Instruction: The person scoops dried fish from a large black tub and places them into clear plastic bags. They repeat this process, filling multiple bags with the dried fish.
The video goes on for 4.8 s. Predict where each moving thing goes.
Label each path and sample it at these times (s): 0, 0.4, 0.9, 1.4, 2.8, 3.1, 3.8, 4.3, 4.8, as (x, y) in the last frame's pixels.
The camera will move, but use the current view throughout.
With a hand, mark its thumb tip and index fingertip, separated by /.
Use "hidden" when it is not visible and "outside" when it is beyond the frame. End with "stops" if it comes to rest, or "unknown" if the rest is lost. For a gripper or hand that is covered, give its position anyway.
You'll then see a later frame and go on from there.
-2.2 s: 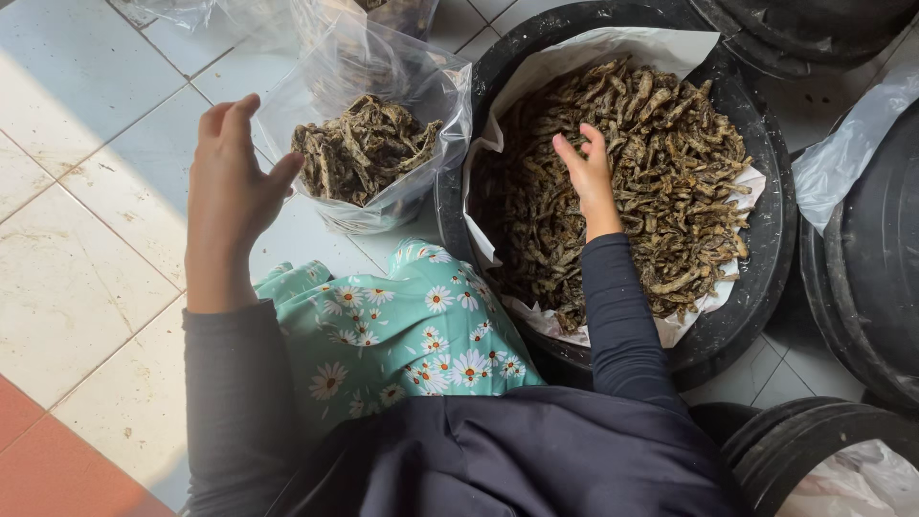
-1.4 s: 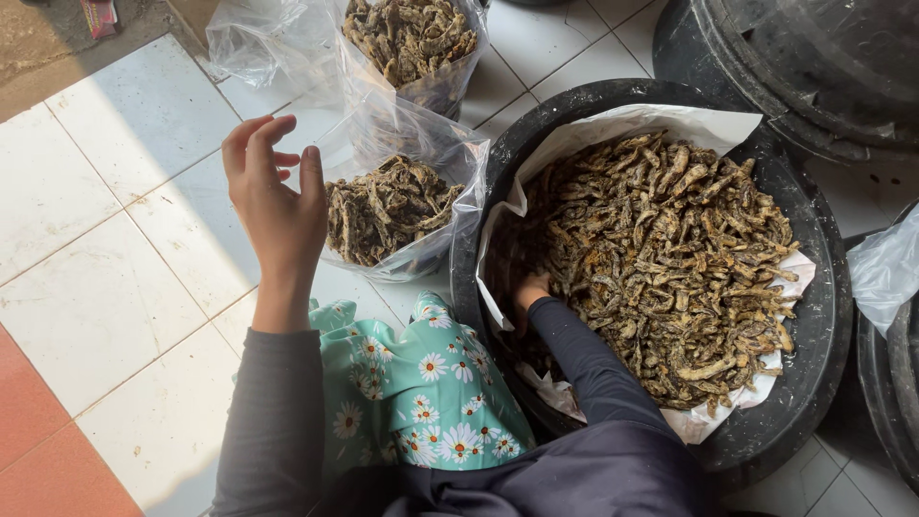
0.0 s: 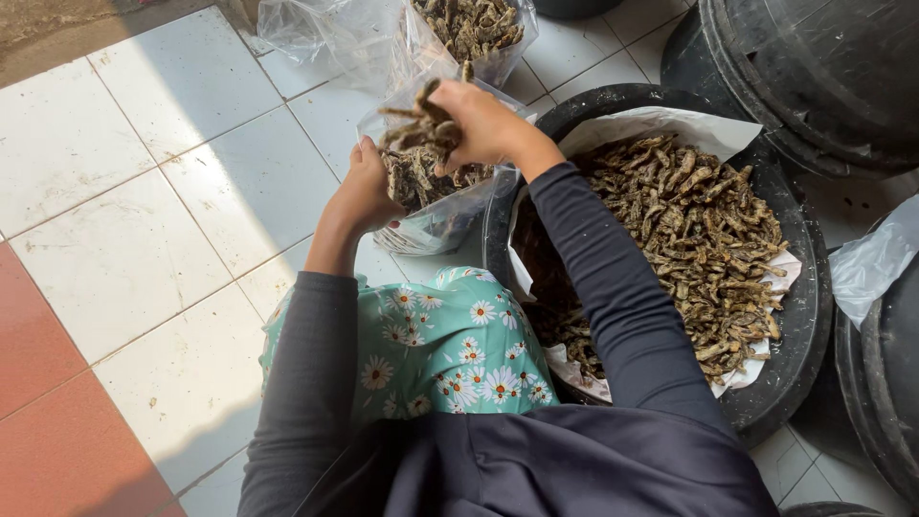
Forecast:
clear plastic bag of dried fish: (435, 184) (435, 165) (435, 165) (435, 165) (429, 183) (442, 168) stops
left hand: (397, 221)/(358, 137) (400, 204)/(359, 152) (340, 155)/(327, 111) (340, 149)/(334, 109) (364, 173)/(354, 124) (366, 170)/(357, 120) (306, 175)/(296, 157) (318, 177)/(321, 141) (343, 175)/(346, 137)
right hand: (437, 180)/(419, 110) (522, 157)/(519, 127) (528, 335)/(504, 299) (508, 320)/(508, 285) (411, 186)/(403, 124) (566, 254)/(569, 239) (503, 322)/(491, 309) (544, 348)/(514, 318) (523, 329)/(511, 316)

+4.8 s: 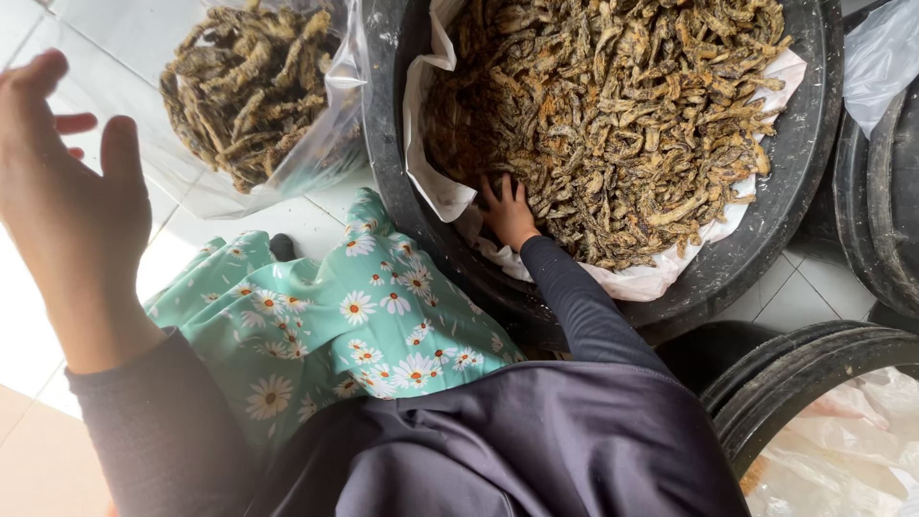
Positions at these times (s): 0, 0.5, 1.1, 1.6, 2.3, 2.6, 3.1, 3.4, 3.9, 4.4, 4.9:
clear plastic bag of dried fish: (244, 98) (244, 98) (255, 126) (241, 93) (241, 93) (241, 93) (241, 93) (241, 93) (286, 88) (270, 73) (245, 65)
handful of dried fish: hidden (548, 137) (216, 104) hidden hidden hidden hidden hidden hidden hidden hidden
handful of dried fish: hidden hidden hidden hidden hidden hidden hidden hidden (619, 89) (259, 67) hidden
left hand: (109, 145)/(57, 88) (109, 146)/(60, 99) (219, 183)/(113, 89) (45, 129)/outside unknown
right hand: (495, 217)/(479, 205) (538, 148)/(544, 123) (246, 141)/(166, 84) (546, 177)/(559, 115) (548, 243)/(515, 227) (554, 232)/(519, 212) (545, 219)/(514, 194) (535, 211)/(516, 188) (597, 86)/(621, 46) (208, 31)/outside (506, 181)/(543, 131)

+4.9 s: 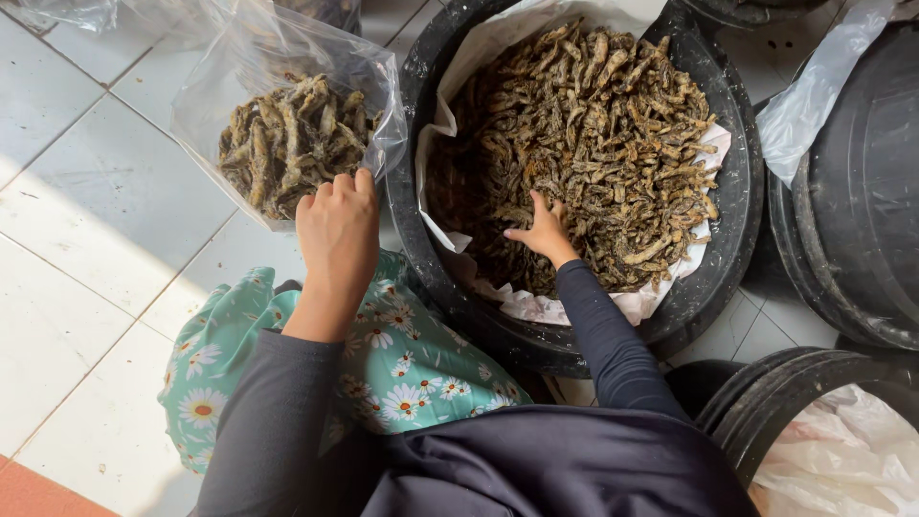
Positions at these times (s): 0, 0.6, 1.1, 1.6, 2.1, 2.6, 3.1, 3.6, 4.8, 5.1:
clear plastic bag of dried fish: (292, 126) (286, 140) (283, 137) (285, 136) (304, 135) (308, 155) (309, 155) (292, 151) stops
handful of dried fish: hidden hidden hidden (499, 230) (577, 74) (270, 148) hidden hidden hidden hidden
left hand: (356, 205)/(359, 187) (372, 206)/(376, 194) (375, 208)/(379, 185) (369, 210)/(372, 176) (252, 184)/(214, 144) (235, 194)/(183, 130) (241, 201)/(185, 139) (278, 192)/(220, 122) (285, 172)/(252, 127) (248, 180)/(209, 137)
right hand: (504, 226)/(534, 184) (471, 270)/(492, 224) (469, 282)/(478, 240) (487, 245)/(503, 227) (543, 118)/(565, 63) (286, 198)/(257, 118) (316, 206)/(299, 166) (487, 151)/(491, 99) (475, 221)/(478, 180) (499, 226)/(485, 197)

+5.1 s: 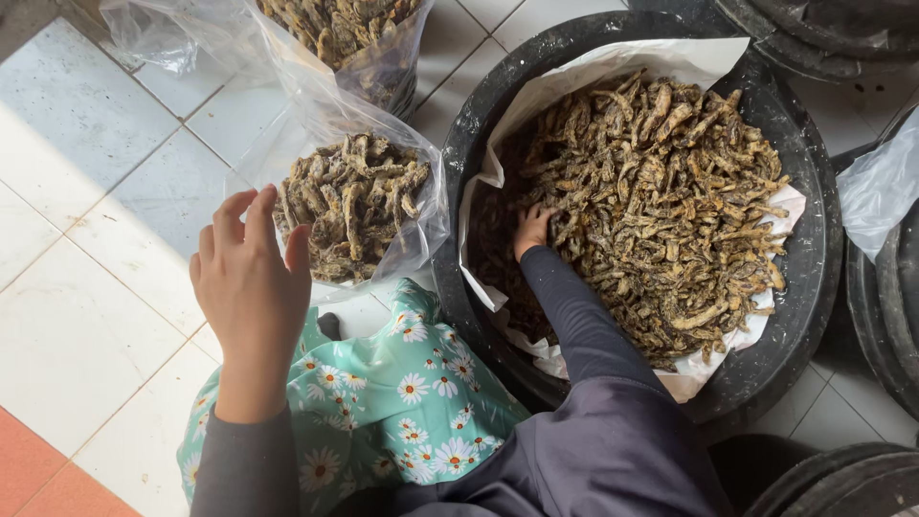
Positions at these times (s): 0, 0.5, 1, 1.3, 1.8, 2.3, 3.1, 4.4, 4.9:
handful of dried fish: hidden (582, 259) (343, 156) hidden hidden hidden hidden hidden hidden
left hand: (303, 234)/(270, 192) (280, 244)/(218, 206) (284, 247)/(277, 194) (270, 248)/(241, 194) (394, 281)/(388, 257) (417, 283)/(412, 254) (403, 277)/(403, 249) (271, 267)/(226, 195) (261, 281)/(213, 194)
right hand: (538, 265)/(526, 233) (563, 275)/(576, 247) (345, 221)/(321, 153) (405, 208)/(394, 136) (508, 292)/(535, 243) (488, 281)/(516, 245) (503, 287)/(518, 255) (382, 223)/(358, 173) (609, 261)/(671, 267)

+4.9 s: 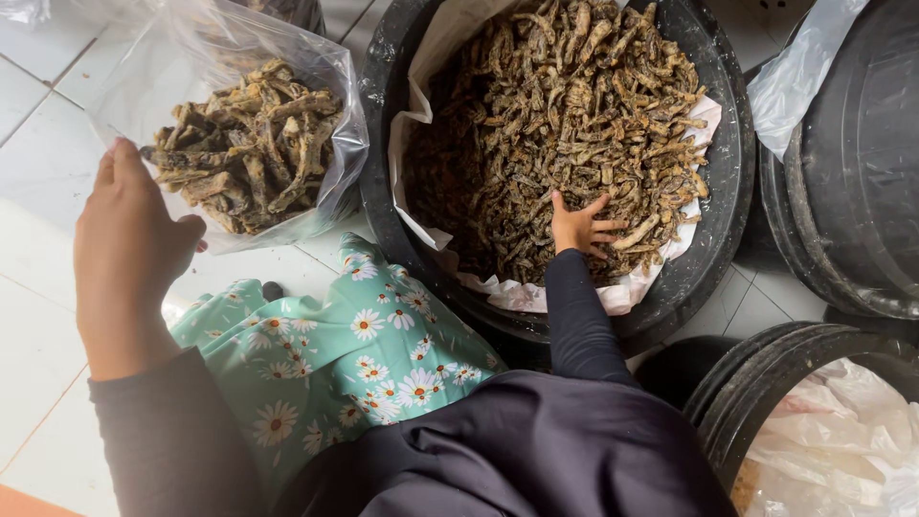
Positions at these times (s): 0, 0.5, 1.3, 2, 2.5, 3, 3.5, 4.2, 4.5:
clear plastic bag of dried fish: (237, 136) (237, 136) (237, 136) (237, 136) (237, 136) (237, 136) (237, 136) (306, 160) (241, 189)
handful of dried fish: hidden hidden hidden hidden (592, 244) (546, 137) hidden hidden hidden
left hand: (193, 235)/(118, 143) (191, 224)/(119, 148) (180, 213)/(118, 157) (176, 217)/(109, 153) (202, 220)/(113, 137) (195, 219)/(125, 139) (192, 195)/(103, 140) (183, 156)/(200, 188) (74, 161)/(114, 192)
right hand: (552, 192)/(609, 190) (626, 184)/(645, 185) (640, 191)/(697, 196) (580, 246)/(633, 203) (577, 262)/(598, 227) (541, 179)/(520, 129) (273, 115)/(293, 66) (392, 70)/(401, 100) (312, 148)/(341, 174)

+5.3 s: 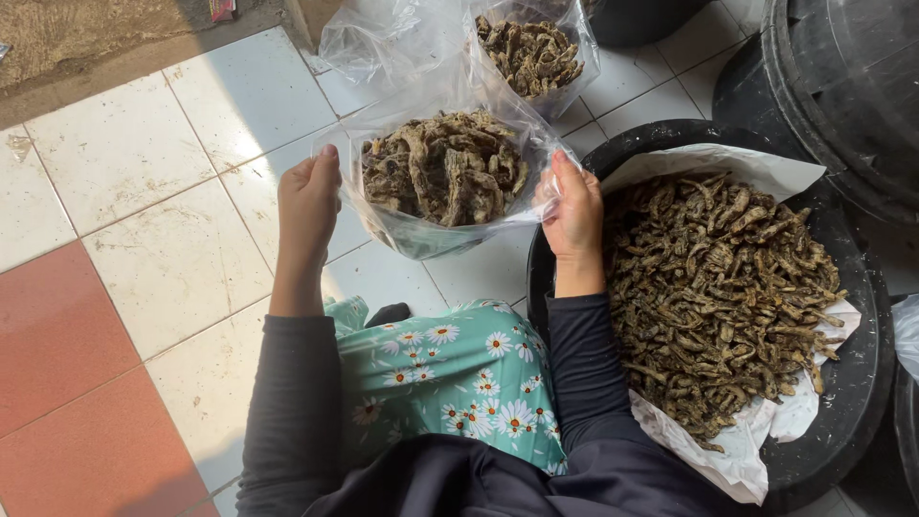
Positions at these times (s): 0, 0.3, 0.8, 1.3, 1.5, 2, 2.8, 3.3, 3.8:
left hand: (337, 162)/(345, 194) (363, 146)/(361, 173) (385, 152)/(359, 136) (477, 216)/(474, 181) (476, 199)/(483, 189) (480, 201)/(481, 189) (470, 192)/(471, 179) (359, 172)/(361, 163) (345, 171)/(341, 151)
right hand: (554, 161)/(556, 187) (514, 150)/(510, 168) (624, 255)/(632, 267) (682, 347)/(744, 375) (656, 349)/(721, 370) (662, 355)/(713, 362) (653, 346)/(711, 360) (666, 361)/(708, 361) (730, 377)/(744, 370)

